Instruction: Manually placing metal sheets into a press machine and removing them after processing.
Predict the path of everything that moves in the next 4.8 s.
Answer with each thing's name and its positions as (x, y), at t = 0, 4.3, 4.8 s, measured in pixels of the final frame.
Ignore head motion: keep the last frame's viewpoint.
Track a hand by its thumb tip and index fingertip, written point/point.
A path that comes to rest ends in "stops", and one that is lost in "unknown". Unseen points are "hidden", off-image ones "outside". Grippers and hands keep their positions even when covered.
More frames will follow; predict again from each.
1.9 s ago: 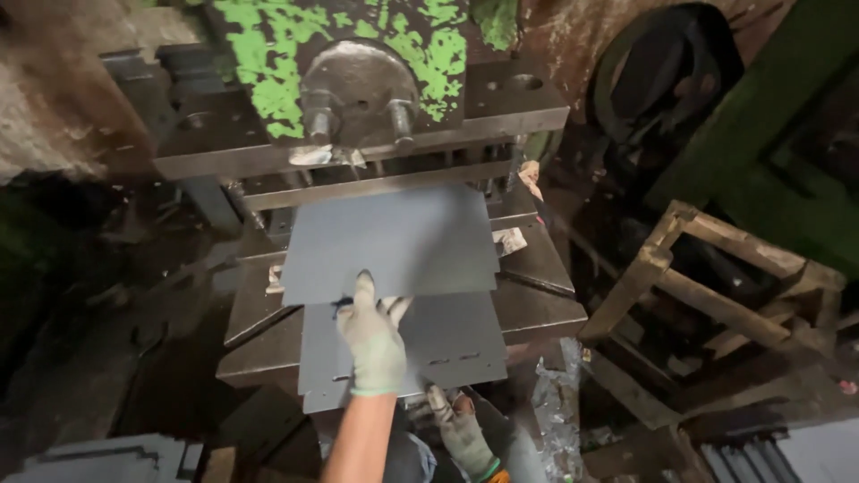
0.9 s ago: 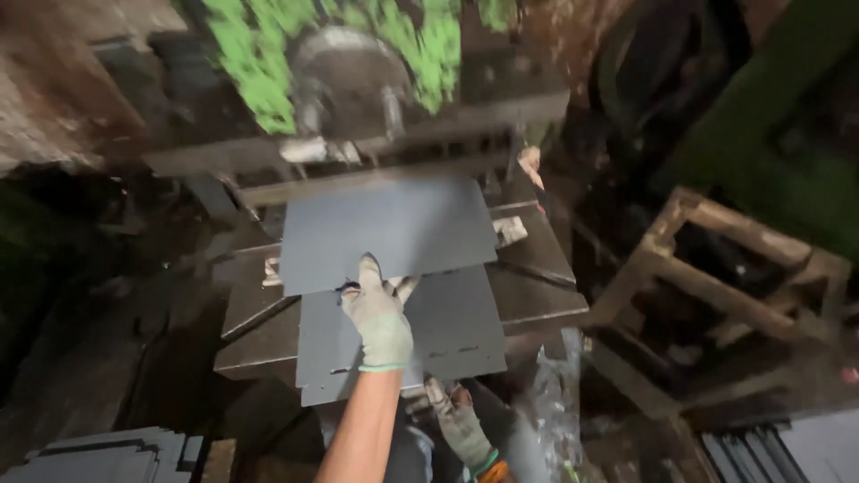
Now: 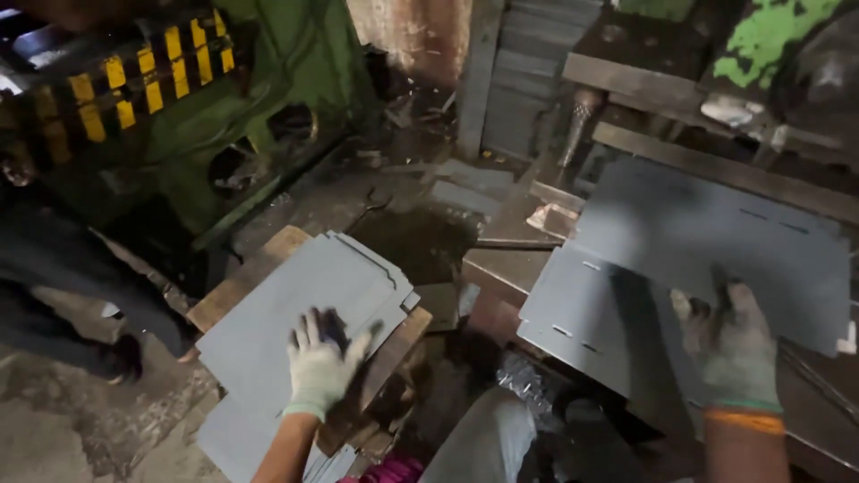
grey metal sheet: (298, 322) (726, 244) (708, 236)
left hand: (365, 336)/(331, 324) (677, 255)/(665, 259) (662, 246)/(646, 255)

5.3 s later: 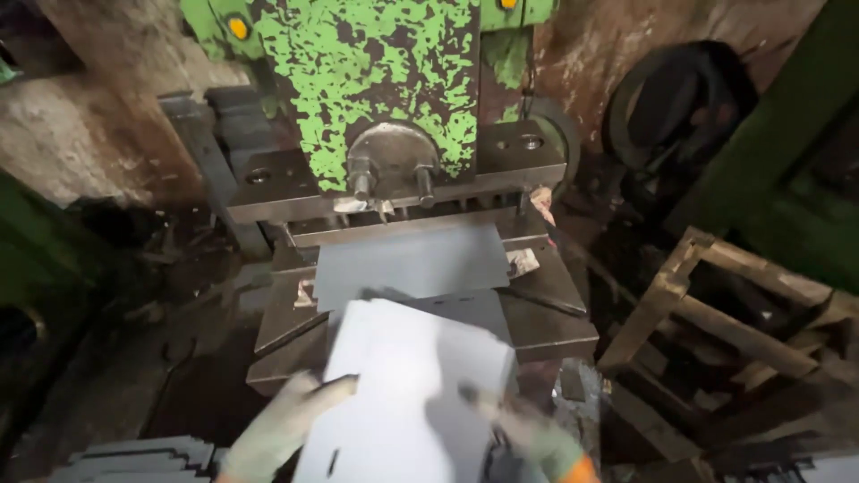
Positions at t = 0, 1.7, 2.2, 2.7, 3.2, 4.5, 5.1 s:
grey metal sheet: (403, 396) (425, 275) (476, 311) (445, 357) (448, 351) hidden hidden
grey metal sheet: (409, 263) (447, 420) (377, 322) (432, 258) (433, 263) (456, 357) (448, 370)
grey metal sheet: hidden hidden hidden hidden hidden (273, 396) (447, 276)
left hand: (351, 378)/(356, 394) (403, 391)/(403, 395) (347, 392)/(328, 354) (417, 287)/(417, 286) (420, 288)/(420, 290) (240, 458)/(236, 456) (427, 298)/(418, 306)

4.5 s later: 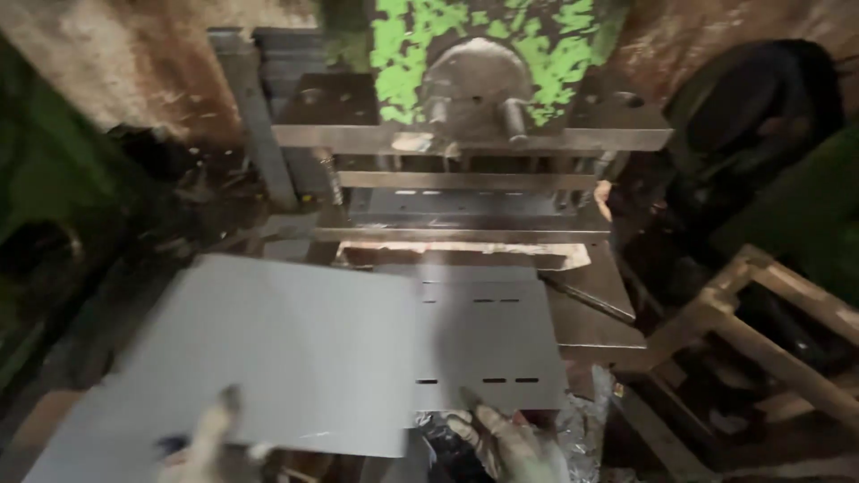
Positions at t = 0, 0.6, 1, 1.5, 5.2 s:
grey metal sheet: (470, 342) (457, 354) (461, 341) stops
grey metal sheet: (275, 356) (477, 254) (483, 245) (482, 259) (465, 419)
left hand: (233, 417)/(229, 413) (451, 276)/(439, 282) (456, 264)/(452, 272) (373, 353)/(387, 353) (418, 376)/(419, 378)
right hand: (494, 407)/(499, 388) (486, 402)/(467, 397) (485, 421)/(471, 420) (537, 271)/(503, 264) unknown

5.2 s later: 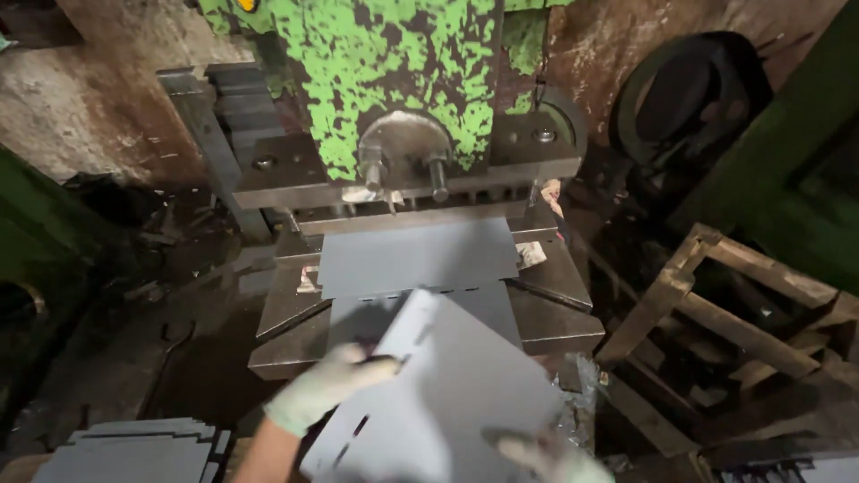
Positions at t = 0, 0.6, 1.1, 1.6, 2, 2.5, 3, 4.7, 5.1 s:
grey metal sheet: (436, 396) (405, 263) (425, 257) (431, 265) (443, 260) (437, 366) (440, 371) hidden hidden
grey metal sheet: (417, 256) (452, 368) (424, 372) (397, 376) (377, 379) (427, 262) (425, 271) (428, 353) (447, 352)
grey metal sheet: hidden hidden hidden hidden hidden hidden hidden outside (222, 445)
left hand: (390, 361)/(393, 366) (374, 293)/(372, 305) (410, 285)/(407, 291) (427, 322)/(425, 331) (302, 390)/(306, 397) (398, 286)/(396, 294) (394, 310)/(396, 321) outside unknown

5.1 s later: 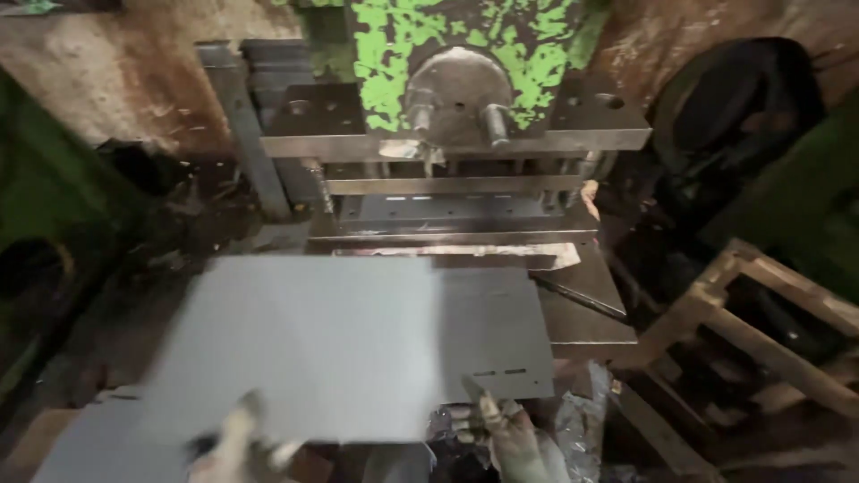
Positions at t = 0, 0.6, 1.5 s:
grey metal sheet: (470, 333) (455, 350) (432, 341)
grey metal sheet: (251, 403) (463, 249) (466, 252)
right hand: (485, 400)/(477, 394) (481, 398)/(467, 401) (521, 265)/(486, 265)

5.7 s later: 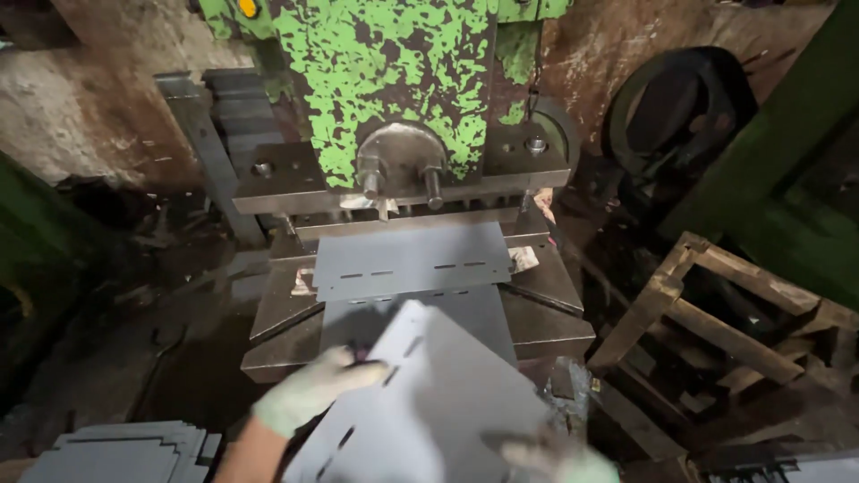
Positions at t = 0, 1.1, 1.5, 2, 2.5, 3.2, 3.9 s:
grey metal sheet: (411, 260) (422, 354) (425, 345) (432, 346) (432, 346) hidden hidden
grey metal sheet: (423, 409) (414, 252) (419, 253) (424, 260) (434, 304) (444, 358) (436, 370)
grey metal sheet: hidden hidden hidden outside outside (257, 434) (440, 287)
left hand: (380, 368)/(385, 374) (394, 276)/(397, 283) (400, 275)/(402, 280) (392, 294)/(399, 296) outside unknown

